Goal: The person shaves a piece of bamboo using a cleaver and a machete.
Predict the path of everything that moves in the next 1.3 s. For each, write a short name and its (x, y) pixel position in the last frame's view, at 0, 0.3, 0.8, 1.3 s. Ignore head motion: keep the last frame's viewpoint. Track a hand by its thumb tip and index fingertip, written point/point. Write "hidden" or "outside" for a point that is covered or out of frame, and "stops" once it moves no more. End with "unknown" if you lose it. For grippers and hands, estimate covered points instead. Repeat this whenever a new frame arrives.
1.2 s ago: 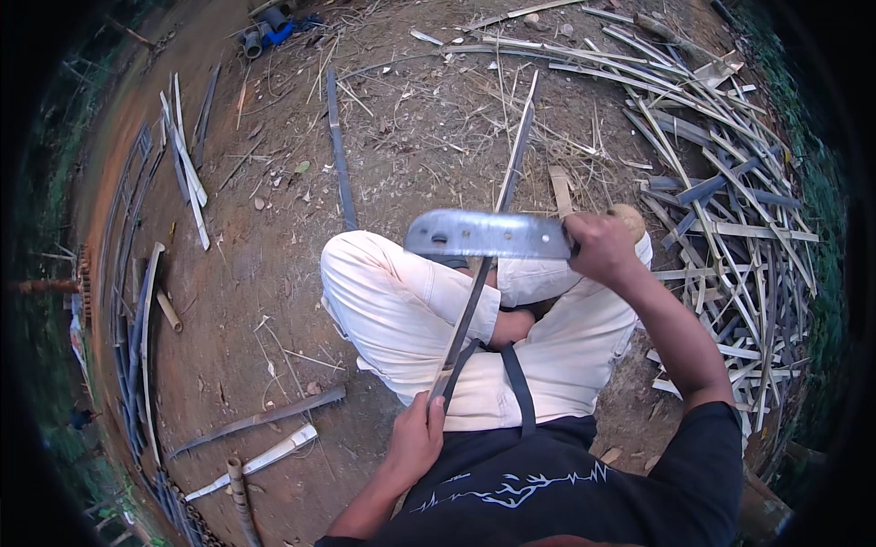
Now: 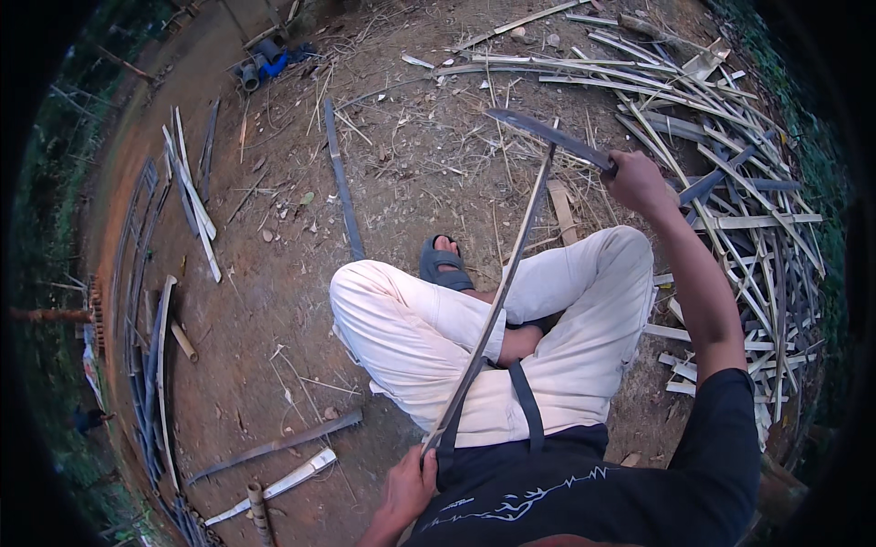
steel cleaver with wooden handle: (564, 144) (492, 272) (472, 345) (495, 290)
long bamboo strip: (500, 298) (481, 282) (493, 255) (493, 236)
left hand: (434, 454)/(427, 451) (439, 434)/(437, 431) (463, 386)/(446, 368) (471, 383)/(454, 360)
right hand: (606, 176)/(612, 169) (562, 275)/(566, 265) (548, 337)/(552, 327) (569, 284)/(570, 278)

